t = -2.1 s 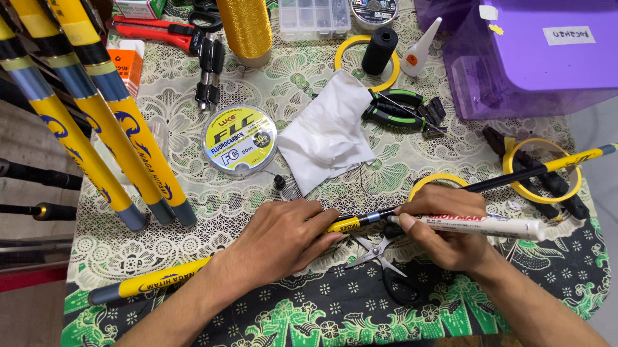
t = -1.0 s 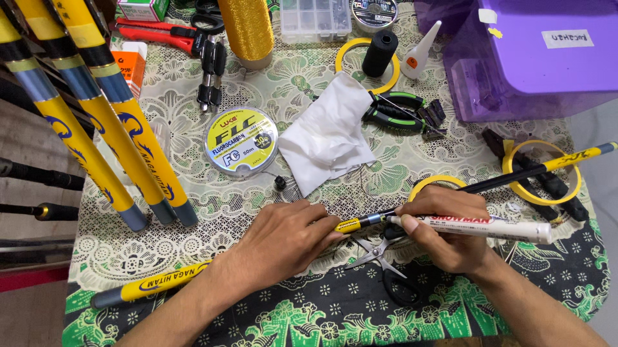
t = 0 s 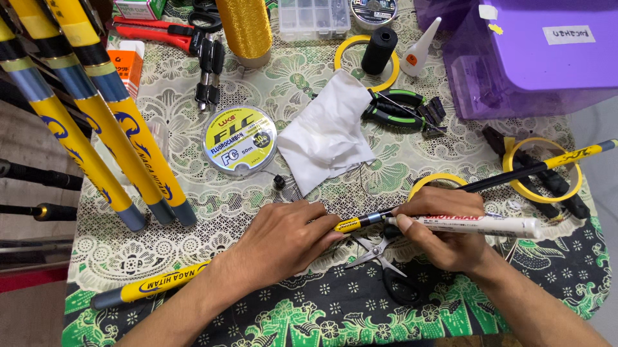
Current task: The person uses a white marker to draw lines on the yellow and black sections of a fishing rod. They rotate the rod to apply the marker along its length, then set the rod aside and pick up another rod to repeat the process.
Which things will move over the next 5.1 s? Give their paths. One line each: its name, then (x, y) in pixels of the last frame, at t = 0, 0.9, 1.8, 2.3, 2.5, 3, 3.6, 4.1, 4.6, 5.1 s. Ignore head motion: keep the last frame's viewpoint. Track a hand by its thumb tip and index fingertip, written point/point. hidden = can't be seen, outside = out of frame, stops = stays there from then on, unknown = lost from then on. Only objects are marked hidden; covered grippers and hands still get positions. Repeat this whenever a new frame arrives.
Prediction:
white Snowman marker: (464, 225) (467, 223) (464, 223) (465, 223) (463, 224) (466, 220) (467, 219) (463, 222) (488, 217) (567, 200)
right hand: (400, 215)/(397, 216) (403, 211)/(400, 214) (400, 213)/(395, 213) (402, 212)/(396, 213) (400, 213)/(395, 215) (402, 209)/(397, 210) (404, 208)/(399, 211) (399, 213)/(394, 213) (421, 205)/(411, 202) (524, 175)/(523, 157)

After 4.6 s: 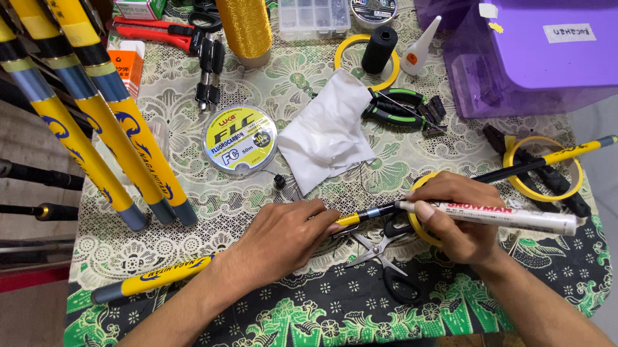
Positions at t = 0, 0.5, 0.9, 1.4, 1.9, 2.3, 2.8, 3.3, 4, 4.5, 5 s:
yellow and black fishing rod: (362, 216) (363, 217) (366, 217) (358, 238) (278, 298) (230, 304) (197, 309) (179, 315) (160, 328) (164, 322) (164, 320)
white Snowman marker: (488, 215) (567, 198) outside outside outside (573, 241) (507, 256) (480, 263) (479, 298) (453, 273) (453, 272)
left hand: (338, 229)/(330, 219) (342, 243)/(326, 225) (340, 243)/(326, 223) (320, 270)/(312, 244) (225, 338)/(221, 306) (160, 341)/(159, 310) (129, 346)/(124, 312) outside/(109, 306) outside/(70, 326) outside/(70, 321) (89, 345)/(71, 319)
right hand: (420, 204)/(410, 201) (523, 173)/(522, 155) outside/(606, 186) outside (586, 189)/(607, 165) (521, 204)/(532, 182) (452, 235)/(468, 208) (427, 248)/(438, 224) (413, 279)/(431, 254) (387, 268)/(429, 230) (389, 258)/(423, 233)

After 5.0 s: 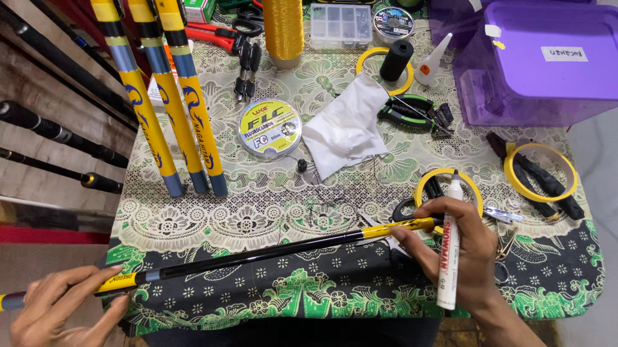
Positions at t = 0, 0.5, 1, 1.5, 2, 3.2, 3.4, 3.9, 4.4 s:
yellow and black fishing rod: (198, 267) (193, 267) (170, 286) (192, 268) (204, 253) (239, 239) (213, 244) stops
white Snowman marker: (451, 243) (494, 238) (498, 239) (510, 239) (486, 223) (475, 221) (477, 222) (486, 215) (493, 209)
left hand: (124, 292)/(112, 267) (106, 301)/(96, 268) (39, 322)/(39, 302) (91, 312)/(82, 266) (121, 292)/(116, 262) (241, 268)/(223, 239) (347, 260)/(333, 235) (371, 213)/(383, 204) (355, 223)/(376, 206)
right hand: (396, 232)/(427, 209) (447, 212)/(466, 198) (461, 208)/(473, 201) (464, 212)/(477, 200) (447, 212)/(451, 193) (439, 213)/(442, 194) (439, 213)/(442, 195) (446, 206)/(448, 184) (441, 194)/(419, 182)

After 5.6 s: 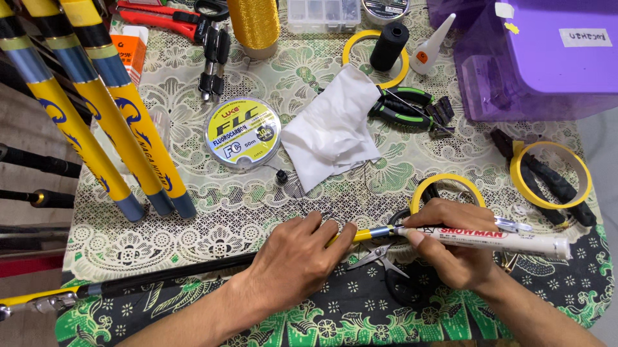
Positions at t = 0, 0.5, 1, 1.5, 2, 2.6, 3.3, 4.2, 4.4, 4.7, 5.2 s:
left hand: (333, 238)/(349, 226) (350, 244)/(348, 230) stops

